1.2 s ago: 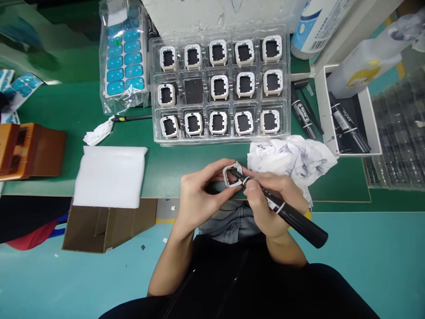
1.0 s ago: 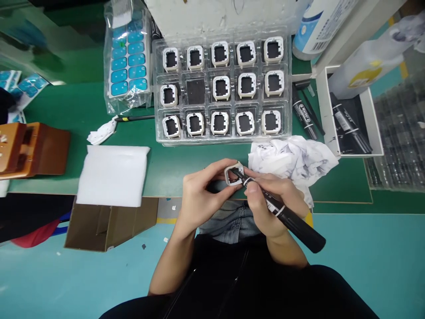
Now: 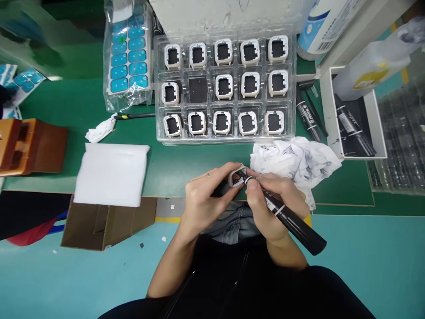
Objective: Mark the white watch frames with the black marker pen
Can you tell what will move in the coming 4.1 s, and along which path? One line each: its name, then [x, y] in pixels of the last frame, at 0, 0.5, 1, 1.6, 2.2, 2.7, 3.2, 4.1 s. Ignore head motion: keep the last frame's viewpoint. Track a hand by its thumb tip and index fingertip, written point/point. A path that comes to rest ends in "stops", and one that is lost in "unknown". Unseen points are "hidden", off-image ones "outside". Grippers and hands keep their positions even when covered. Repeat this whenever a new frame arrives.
black marker pen: [286, 215] [289, 216] [291, 215] [293, 215] [296, 210] [283, 206] [282, 209] [285, 209]
white watch frame: [238, 176] [238, 176] [197, 109] [196, 100] [195, 90] stops
white watch frame: [224, 86] [224, 86] [224, 86] [224, 86] [222, 142] [235, 170] [236, 172] [235, 174]
left hand: [240, 181]/[242, 167] [241, 182]/[241, 164] [208, 124]/[198, 94] [225, 94]/[229, 78] [231, 156]/[226, 127] [238, 181]/[240, 159] [238, 179]/[239, 161] [238, 180]/[238, 163]

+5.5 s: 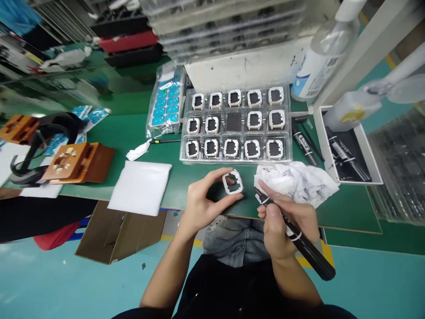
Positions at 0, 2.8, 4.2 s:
black marker pen: [296, 237] [285, 235] [271, 238]
white watch frame: [232, 183] [232, 122] [232, 122]
white watch frame: [254, 120] [236, 187] [241, 193]
left hand: [242, 194]/[233, 169] [249, 199]/[240, 177] [242, 198]/[243, 184]
right hand: [261, 205]/[269, 204] [263, 203]/[269, 205] [246, 201]/[246, 202]

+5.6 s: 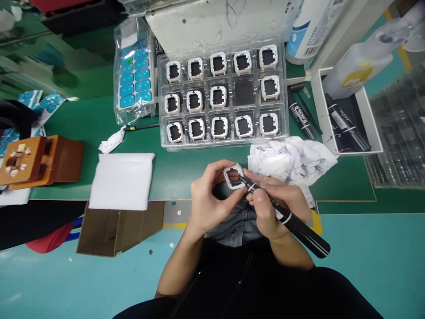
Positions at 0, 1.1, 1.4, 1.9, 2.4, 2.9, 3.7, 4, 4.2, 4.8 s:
black marker pen: [287, 218] [284, 223] [293, 227] [284, 227] [285, 225] [285, 227] [288, 230] [285, 229] [282, 225] [285, 227]
white watch frame: [234, 176] [236, 178] [236, 174] hidden hidden hidden [243, 93] stops
white watch frame: [270, 87] [270, 87] [270, 87] [270, 87] [270, 87] [271, 89] [210, 174] [219, 169] [228, 177] [232, 181]
left hand: [248, 186]/[235, 166] [246, 186]/[234, 171] [245, 183]/[233, 158] [255, 91]/[259, 74] [261, 98]/[263, 84] [269, 96]/[265, 102] [224, 184]/[209, 165] [228, 177]/[216, 158] [229, 176]/[228, 157] [229, 190]/[245, 182]
right hand: [249, 191]/[255, 190] [250, 197]/[260, 202] [256, 197]/[270, 201] [256, 196]/[265, 202] [256, 196]/[265, 201] [255, 197]/[264, 200] [257, 198]/[264, 197] [253, 198]/[263, 195] stops

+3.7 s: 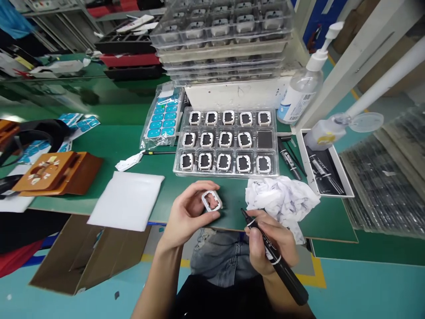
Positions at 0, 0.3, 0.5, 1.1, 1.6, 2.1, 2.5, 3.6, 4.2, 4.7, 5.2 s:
black marker pen: [276, 260] [273, 259] [271, 256] [274, 258] [274, 257] [267, 247] [265, 244] [263, 245] [269, 242] [274, 247] [290, 248]
white watch frame: [212, 201] [220, 197] [227, 205] [229, 209] [226, 204] [230, 209] stops
left hand: [222, 211]/[211, 193] [226, 205]/[218, 187] [226, 205]/[228, 187] [225, 218]/[240, 211] [231, 208]/[229, 189] [232, 218]/[231, 200] [232, 217]/[231, 200] [233, 216]/[232, 202] [234, 218]/[232, 201] [242, 229]/[232, 199] [239, 221]/[232, 199]
right hand: [250, 228]/[256, 226] [247, 227]/[255, 224] [244, 226]/[253, 223] [246, 226]/[255, 225] [246, 227]/[256, 225] [236, 220]/[240, 221] [236, 213]/[237, 214] [234, 213]/[233, 216] [237, 213]/[239, 221] [241, 221]/[243, 225] [262, 221]/[265, 222]

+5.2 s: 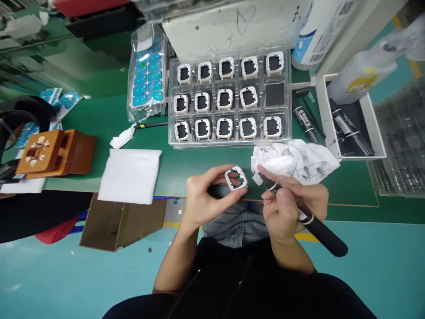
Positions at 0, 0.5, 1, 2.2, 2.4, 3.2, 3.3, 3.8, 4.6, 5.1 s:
black marker pen: [304, 216] [302, 225] [296, 219] [284, 215] [277, 211] [276, 210] [271, 213] [273, 213] [283, 214] [280, 219]
white watch frame: [236, 179] [273, 95] stops
white watch frame: [184, 74] [184, 74] [182, 72] [228, 178] [230, 177] [233, 176] stops
left hand: [246, 192]/[237, 170] [270, 106]/[271, 80] [187, 81]/[183, 79] [235, 185]/[236, 166] [238, 186]/[237, 167] [236, 184]/[237, 169] [236, 184]/[238, 169] [236, 184]/[239, 169] [247, 191]/[237, 168] [240, 184]/[236, 167]
right hand: [272, 191]/[275, 191] [274, 195]/[284, 197] [266, 192]/[274, 193] [250, 186]/[259, 188] [245, 185]/[250, 187] [243, 181]/[245, 183] [241, 183]/[242, 183] [242, 182]/[243, 182] [248, 188]/[253, 189] [244, 193]/[250, 195]

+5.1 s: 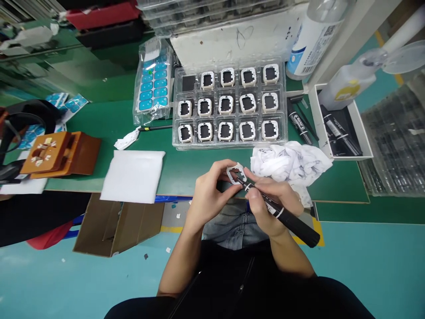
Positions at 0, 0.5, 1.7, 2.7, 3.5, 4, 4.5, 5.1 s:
black marker pen: [279, 212] [285, 210] [285, 213] [277, 206] [269, 210] [273, 206] [281, 205] [286, 206]
white watch frame: [236, 175] [190, 102] hidden [188, 84] stops
white watch frame: [208, 80] [208, 80] [203, 93] [235, 175] [237, 174] stops
left hand: [241, 182]/[237, 166] [199, 112]/[190, 89] [207, 105]/[204, 99] [240, 184]/[241, 166] [241, 183]/[240, 168] [241, 184]/[240, 168] [250, 191]/[241, 167] [249, 189]/[239, 166]
right hand: [245, 189]/[250, 190] [255, 187]/[262, 188] [256, 188]/[263, 190] [245, 184]/[248, 184] [242, 180]/[239, 182] [243, 179]/[243, 178] [247, 183]/[249, 182] [249, 186]/[250, 191]

